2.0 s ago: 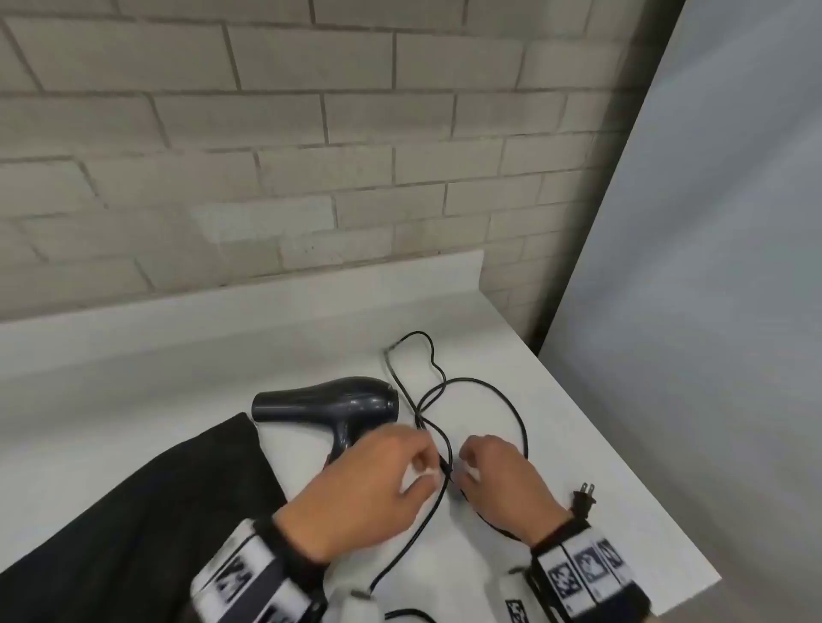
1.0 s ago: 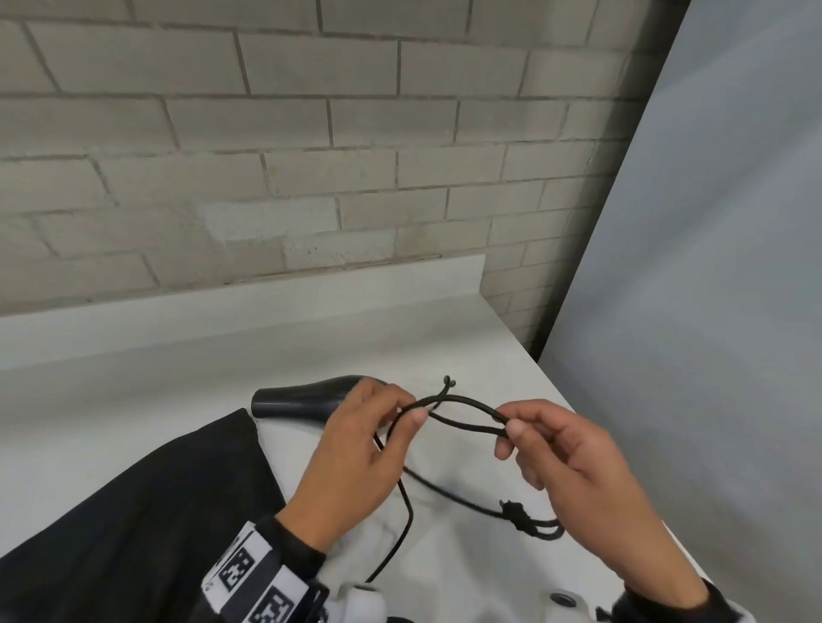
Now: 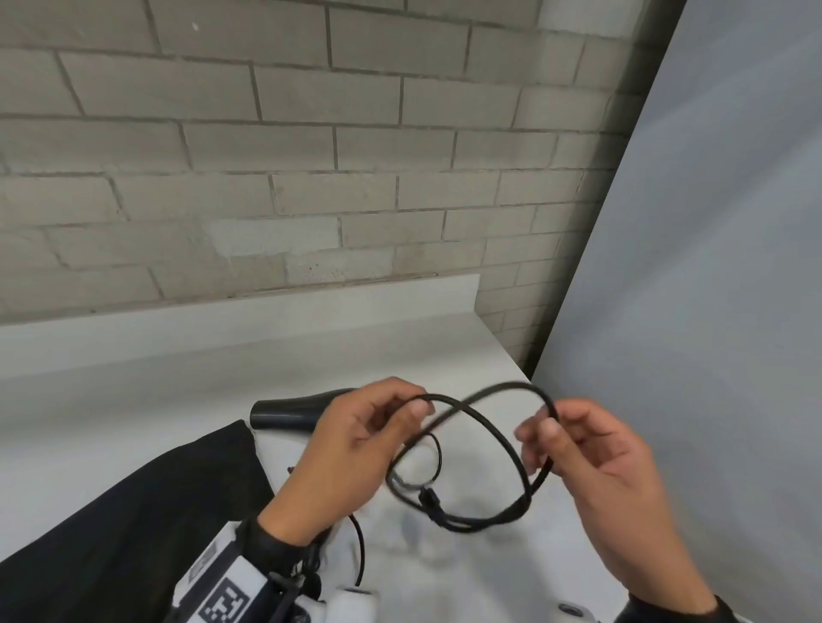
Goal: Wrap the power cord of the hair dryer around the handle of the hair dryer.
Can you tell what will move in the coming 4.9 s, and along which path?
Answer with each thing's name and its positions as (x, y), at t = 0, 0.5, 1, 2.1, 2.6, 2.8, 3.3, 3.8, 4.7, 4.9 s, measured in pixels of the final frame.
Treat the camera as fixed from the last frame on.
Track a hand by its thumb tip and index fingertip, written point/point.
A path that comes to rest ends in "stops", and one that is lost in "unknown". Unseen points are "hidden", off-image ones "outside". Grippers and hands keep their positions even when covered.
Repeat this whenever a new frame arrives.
black power cord with plug: (456, 456) (433, 442) (451, 442) (379, 438) (403, 490) (404, 482) (408, 479) (407, 483) (419, 458) (390, 494)
left hand: (426, 403)/(431, 413) (322, 367)/(339, 373) (417, 445)/(391, 441) (406, 439)/(397, 442) (342, 448)/(332, 442) (334, 456)/(310, 431) (355, 429)/(368, 412) (388, 445)/(401, 420) (351, 427)/(361, 422) (358, 411)/(349, 436)
right hand: (545, 424)/(536, 427) (592, 452)/(556, 442) (558, 370)/(534, 383) (426, 502)/(420, 484) (500, 446)/(484, 429) (559, 438)/(524, 408) (566, 463)/(536, 434) (505, 488)/(494, 489) (540, 451)/(517, 459) (506, 495)/(488, 512)

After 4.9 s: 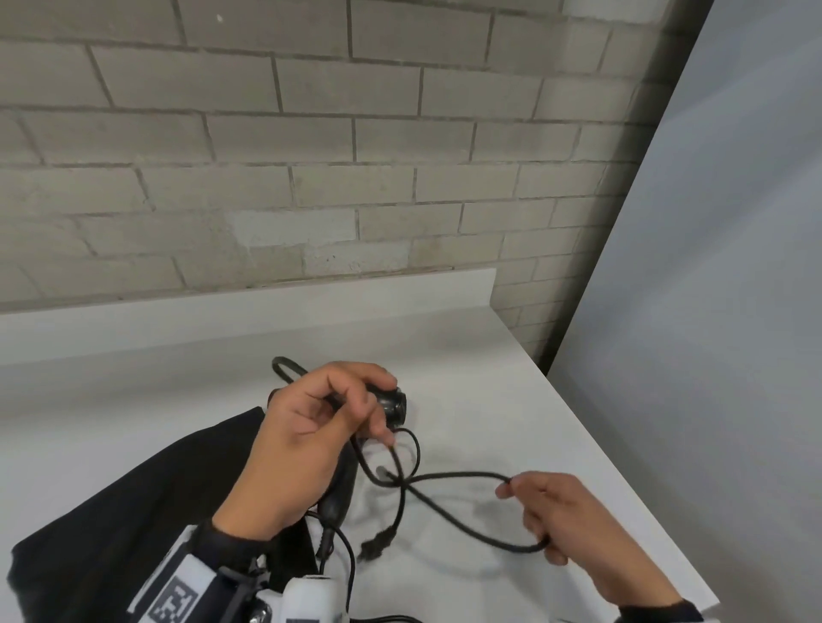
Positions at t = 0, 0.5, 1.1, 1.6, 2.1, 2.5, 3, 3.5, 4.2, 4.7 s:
black hair dryer: (383, 407) (383, 407) (383, 407) (383, 407) (383, 407) (383, 407) (383, 407) (383, 407) (346, 393) (335, 421)
black power cord with plug: (405, 482) (408, 525) (412, 486) (413, 469) (417, 459) (384, 474) (388, 486) (451, 467) (455, 485) (411, 428)
left hand: (374, 397)/(366, 421) (418, 467)/(437, 483) (398, 456)/(390, 456) (349, 461)/(365, 426) (384, 478)/(385, 461) (336, 445)/(337, 430) (372, 408)/(366, 402) (379, 495)/(375, 481) (368, 494)/(359, 509) (314, 359)/(313, 382)
right hand: (520, 488)/(501, 505) (401, 492)/(394, 494) (469, 422)/(447, 431) (462, 413)/(432, 412) (511, 384)/(477, 380) (525, 415)/(503, 422) (424, 448)/(424, 419) (546, 371)/(527, 375) (509, 418)/(537, 379) (423, 446)/(423, 464)

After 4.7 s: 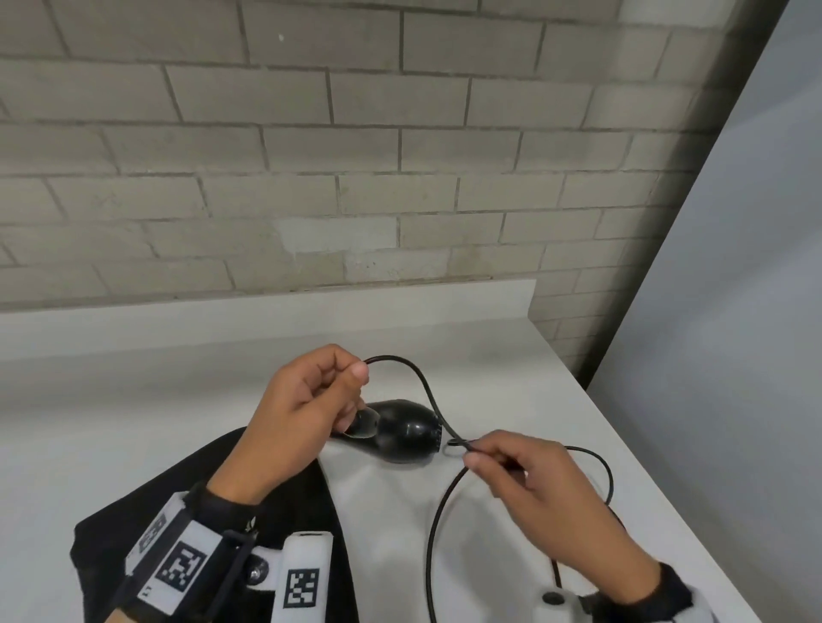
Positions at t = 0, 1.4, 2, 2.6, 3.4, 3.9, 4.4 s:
black hair dryer: (389, 430) (378, 491) (382, 504) (389, 507) (377, 492) (383, 497) (400, 513)
black power cord with plug: (456, 441) (436, 453) (442, 389) (423, 374) (391, 368) (391, 385) (429, 395)
left hand: (363, 366)/(360, 389) (324, 317)/(367, 300) (403, 355)/(437, 372) (388, 360)/(411, 402) (289, 332)/(313, 359) (340, 333)/(369, 367) (411, 366)/(429, 424)
right hand: (466, 459)/(466, 478) (482, 455)/(471, 458) (441, 338)/(438, 343) (442, 331)/(432, 367) (491, 460)/(481, 458) (449, 501)/(458, 504) (443, 375)/(431, 378)

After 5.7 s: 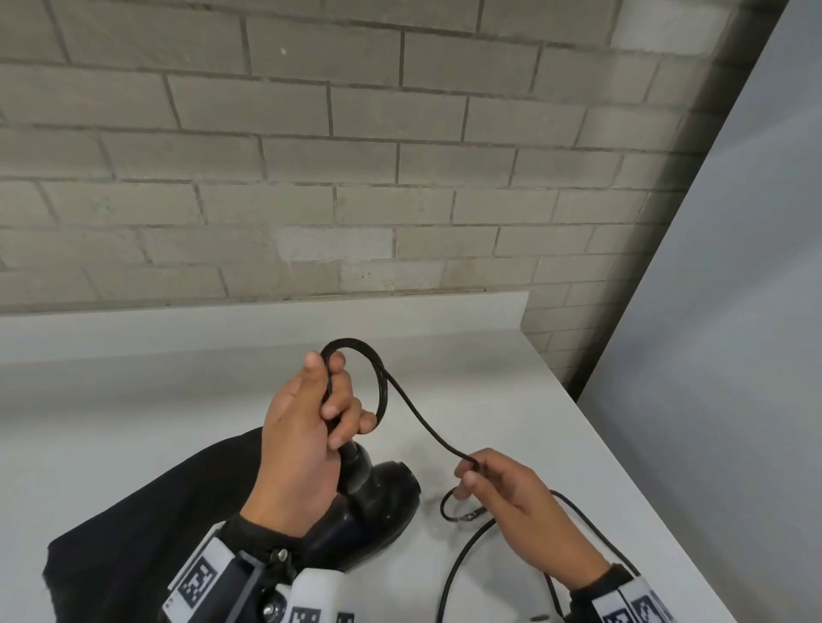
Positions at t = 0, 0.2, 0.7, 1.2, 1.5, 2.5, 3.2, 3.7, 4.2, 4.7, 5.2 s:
black hair dryer: (367, 509) (369, 506) (369, 510) (373, 521) (374, 531) (368, 523) (377, 533) (375, 522) (379, 524) (387, 522) (395, 530)
black power cord with plug: (381, 385) (375, 384) (379, 393) (392, 395) (411, 401) (416, 425) (442, 457) (415, 433) (418, 428) (418, 430) (440, 454)
left hand: (314, 352)/(347, 365) (306, 347)/(339, 361) (332, 357)/(364, 371) (375, 371)/(397, 400) (408, 395)/(420, 429) (383, 402)/(387, 449) (417, 444)/(395, 479) (386, 405)/(376, 451) (394, 400)/(405, 428) (401, 404)/(412, 417) (426, 441)/(434, 421)
right hand: (465, 474)/(456, 480) (479, 467)/(468, 481) (440, 473)/(438, 478) (423, 467)/(414, 460) (428, 414)/(425, 410) (431, 402)/(420, 402) (432, 393)/(428, 392) (419, 457)/(418, 440) (409, 464)/(438, 410) (425, 433)/(424, 450) (464, 385)/(463, 435)

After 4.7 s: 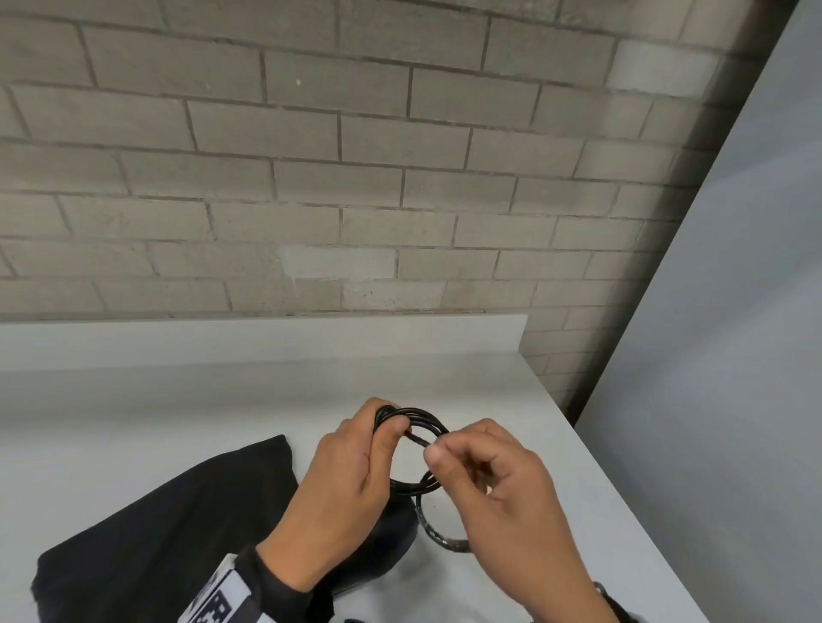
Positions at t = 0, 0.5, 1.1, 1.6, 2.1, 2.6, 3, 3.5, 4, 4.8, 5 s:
black hair dryer: (383, 542) (391, 550) (395, 547) (397, 554) (391, 564) (390, 561) (389, 574) (396, 559) (391, 547) (373, 538) (380, 548)
black power cord with plug: (416, 450) (438, 474) (430, 447) (452, 466) (448, 477) (443, 450) (468, 463) (457, 448) (446, 439) (429, 432) (440, 430)
left hand: (400, 423)/(411, 437) (424, 460)/(432, 441) (422, 440)/(428, 431) (438, 438)/(439, 448) (456, 459)/(457, 474) (458, 456)/(439, 455) (492, 480)/(454, 476) (463, 442)/(443, 460) (456, 426)/(431, 461) (430, 420)/(393, 438) (461, 446)/(417, 446)
right hand: (423, 453)/(422, 469) (462, 407)/(460, 456) (438, 460)/(432, 459) (482, 390)/(477, 384) (448, 410)/(443, 368) (452, 434)/(444, 433) (511, 343)/(498, 361) (441, 425)/(445, 441) (480, 299)/(473, 311) (428, 375)/(428, 394) (459, 326)/(456, 353)

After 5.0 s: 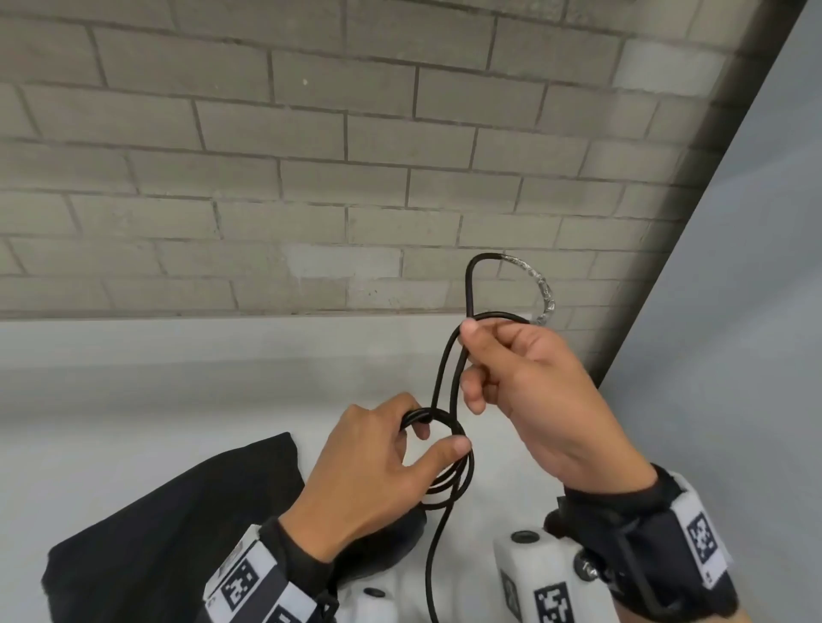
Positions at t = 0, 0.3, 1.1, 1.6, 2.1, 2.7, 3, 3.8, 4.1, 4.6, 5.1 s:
black hair dryer: (387, 543) (380, 545) (375, 533) (376, 524) (370, 524) (377, 516) (373, 515) (367, 512) stops
black power cord with plug: (447, 428) (447, 450) (418, 426) (415, 415) (413, 415) (417, 411) (400, 422) (397, 414) (390, 404) (388, 409) (402, 409)
left hand: (468, 444)/(424, 444) (469, 458)/(453, 456) (435, 410)/(431, 423) (403, 377)/(371, 429) (385, 367)/(359, 424) (389, 364)/(359, 417) (381, 364)/(351, 415) (374, 363)/(352, 417) (372, 361)/(349, 414) (380, 365)/(360, 420) (369, 362)/(344, 417)
right hand: (466, 324)/(462, 351) (472, 322)/(470, 356) (434, 393)/(428, 402) (461, 373)/(456, 393) (588, 407)/(585, 432) (593, 382)/(584, 403) (470, 470)/(489, 459) (464, 461)/(483, 495) (417, 401)/(439, 413) (395, 444)/(378, 418) (514, 385)/(509, 383)

